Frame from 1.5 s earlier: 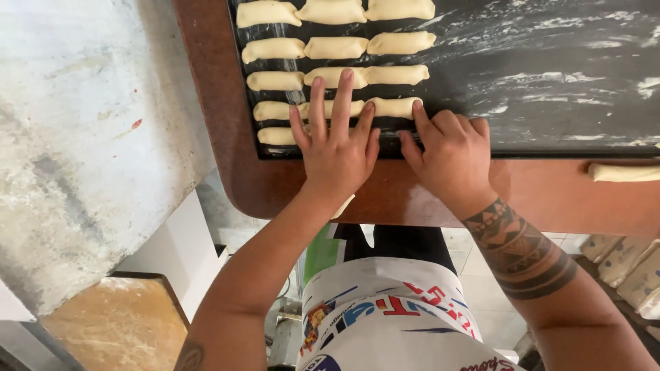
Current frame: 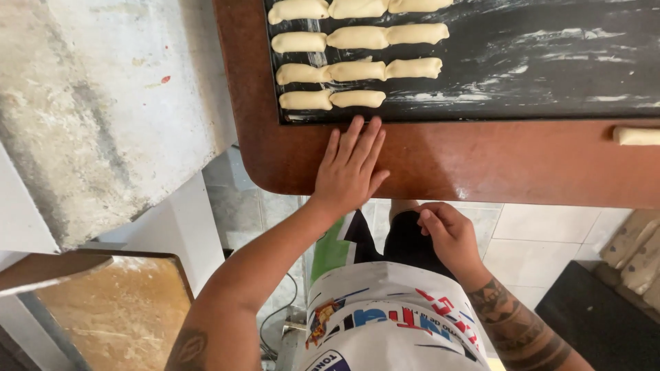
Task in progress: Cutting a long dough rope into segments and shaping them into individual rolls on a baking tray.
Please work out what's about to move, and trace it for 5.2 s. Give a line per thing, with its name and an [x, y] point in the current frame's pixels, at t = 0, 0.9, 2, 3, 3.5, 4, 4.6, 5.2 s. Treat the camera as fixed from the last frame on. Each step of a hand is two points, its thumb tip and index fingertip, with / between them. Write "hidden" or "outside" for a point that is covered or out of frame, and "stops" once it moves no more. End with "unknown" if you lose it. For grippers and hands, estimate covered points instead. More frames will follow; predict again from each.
small pale dough roll: hidden [388, 174] hidden [400, 160] [374, 176] [387, 185] [403, 145] [410, 84]
left hand: [391, 171]/[385, 128] [397, 173]/[387, 134] [393, 153]/[408, 126] [406, 191]/[396, 139] [376, 181]/[365, 153] [382, 197]/[376, 167] [387, 152]/[396, 137] [384, 83]/[391, 86]
right hand: [427, 209]/[418, 210] [448, 218]/[443, 216] [451, 223]/[444, 221] [432, 220]/[429, 217] [414, 203]/[418, 194] [400, 189]/[406, 182] [425, 148]/[415, 139] [428, 97]/[435, 92]

